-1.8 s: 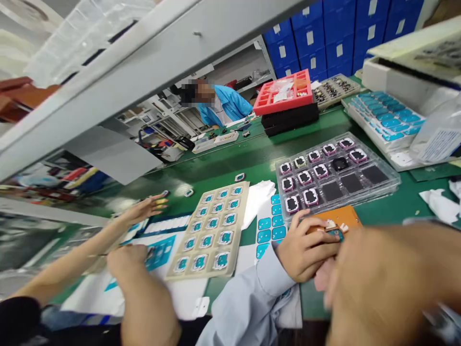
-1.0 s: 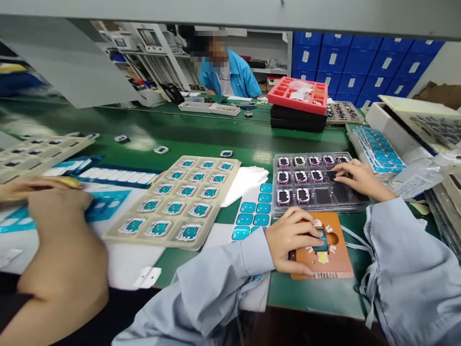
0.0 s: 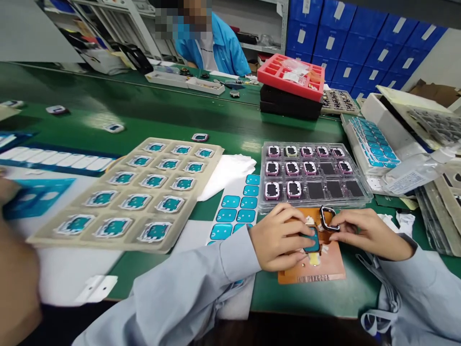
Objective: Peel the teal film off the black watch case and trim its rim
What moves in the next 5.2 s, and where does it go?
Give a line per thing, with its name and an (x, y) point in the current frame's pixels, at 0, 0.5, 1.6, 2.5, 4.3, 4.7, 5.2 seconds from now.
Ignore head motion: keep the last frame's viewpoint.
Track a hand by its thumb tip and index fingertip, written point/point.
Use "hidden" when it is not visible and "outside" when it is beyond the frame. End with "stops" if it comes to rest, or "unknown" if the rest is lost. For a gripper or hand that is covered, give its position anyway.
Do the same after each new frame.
black watch case: (329, 219) (326, 221) (312, 238) (322, 239) (329, 254) hidden hidden
teal film piece: (310, 239) (310, 242) (312, 239) hidden hidden (443, 334) hidden
left hand: (304, 255)/(316, 248) (308, 265)/(317, 248) (319, 258)/(312, 221) (321, 289)/(321, 214) (330, 260)/(327, 228) unknown
right hand: (331, 237)/(329, 229) (335, 231)/(330, 220) (321, 252)/(317, 239) (322, 249)/(324, 219) (333, 251)/(326, 229) outside/(410, 291) unknown

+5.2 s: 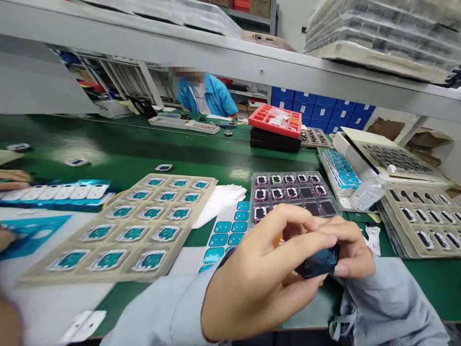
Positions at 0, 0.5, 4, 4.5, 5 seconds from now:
black watch case: (318, 260) (318, 256) (343, 311) (339, 323) (326, 275)
teal film piece: (321, 261) (319, 258) (343, 317) (337, 333) (328, 284)
left hand: (310, 259)/(333, 242) (314, 253)/(329, 238) (346, 321)/(357, 312) (346, 322)/(358, 331) (334, 292)/(341, 276)
right hand: (340, 280)/(314, 237) (337, 257)/(310, 233) unknown

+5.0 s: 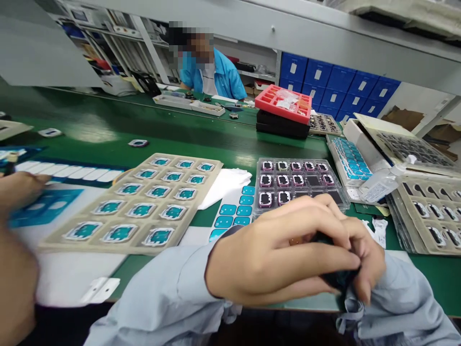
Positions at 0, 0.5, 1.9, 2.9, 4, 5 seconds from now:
black watch case: (339, 269) hidden (337, 225) (327, 223) (345, 239) (345, 245)
teal film piece: (341, 279) hidden (338, 228) hidden hidden (342, 250)
left hand: (348, 289)/(357, 272) (322, 255)/(343, 245) (342, 265)/(333, 238) (336, 267)/(343, 270) (338, 258)/(343, 217) (341, 249)/(348, 233)
right hand: (358, 287)/(326, 247) (337, 254)/(336, 256) (352, 240)/(357, 239) (345, 239)/(344, 235) (361, 253)/(349, 251) (370, 263)/(339, 269)

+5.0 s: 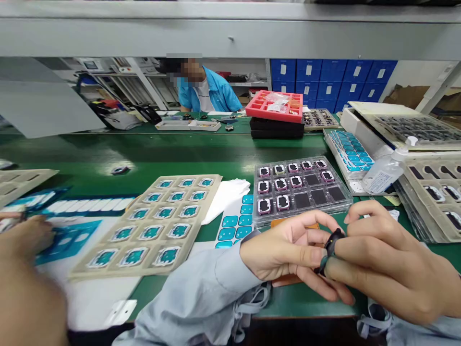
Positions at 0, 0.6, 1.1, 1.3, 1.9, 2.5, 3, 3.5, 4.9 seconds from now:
black watch case: (331, 252) (333, 262) (333, 267) (332, 267) (331, 256) (330, 259) (333, 258) (328, 251) (331, 241)
teal film piece: (328, 258) (324, 270) (328, 264) (330, 262) (334, 255) (344, 253) (352, 252) (348, 245) (360, 220)
left hand: (326, 257)/(337, 237) (331, 257)/(345, 245) (327, 253)/(349, 245) (327, 253)/(348, 244) (325, 250)/(345, 238) (329, 307)/(351, 248) (337, 316)/(355, 244) (333, 300)/(348, 232) (333, 253)/(330, 217)
right hand: (354, 273)/(329, 278) (356, 275)/(338, 288) (358, 272)/(333, 283) (354, 270)/(328, 279) (352, 262)/(331, 272) (346, 261)/(331, 266) (344, 257)/(323, 271) (339, 259)/(320, 272) (357, 233)/(340, 219)

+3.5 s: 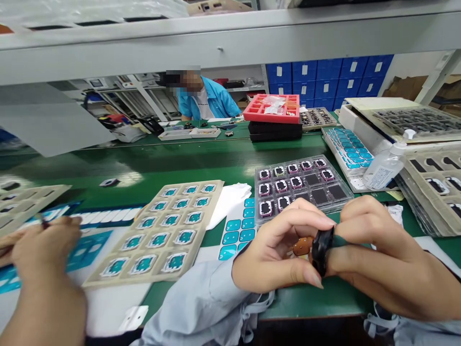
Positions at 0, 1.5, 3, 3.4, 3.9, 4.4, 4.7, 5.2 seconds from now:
black watch case: (322, 251) (327, 240) (313, 233) (312, 258) (318, 255) (314, 251) (317, 250) (318, 249)
teal film piece: (343, 243) (354, 218) (405, 207) (375, 186) (367, 181) (367, 229) (367, 268) (361, 259)
left hand: (327, 299)/(338, 231) (327, 252)/(326, 216) (310, 251)/(317, 213) (301, 286)/(325, 216) (312, 314)/(336, 225) (311, 313)/(327, 220) (314, 318)/(330, 217) (316, 316)/(330, 220)
right hand: (336, 258)/(316, 271) (352, 231)/(333, 218) (365, 233)/(352, 231) (357, 204)/(347, 198) (347, 210)/(340, 200) (350, 269)/(342, 299) (343, 279)/(322, 295) (351, 275)/(319, 297)

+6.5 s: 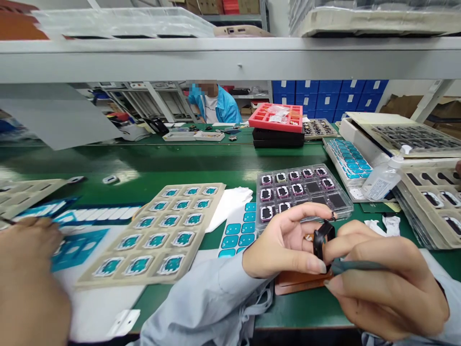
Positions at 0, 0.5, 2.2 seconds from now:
teal film piece: (360, 266) (375, 207) (336, 197)
left hand: (327, 278)/(330, 220) (308, 281)/(327, 214) unknown
right hand: (345, 279)/(328, 293) (362, 223)/(344, 222) (339, 207)/(323, 199)

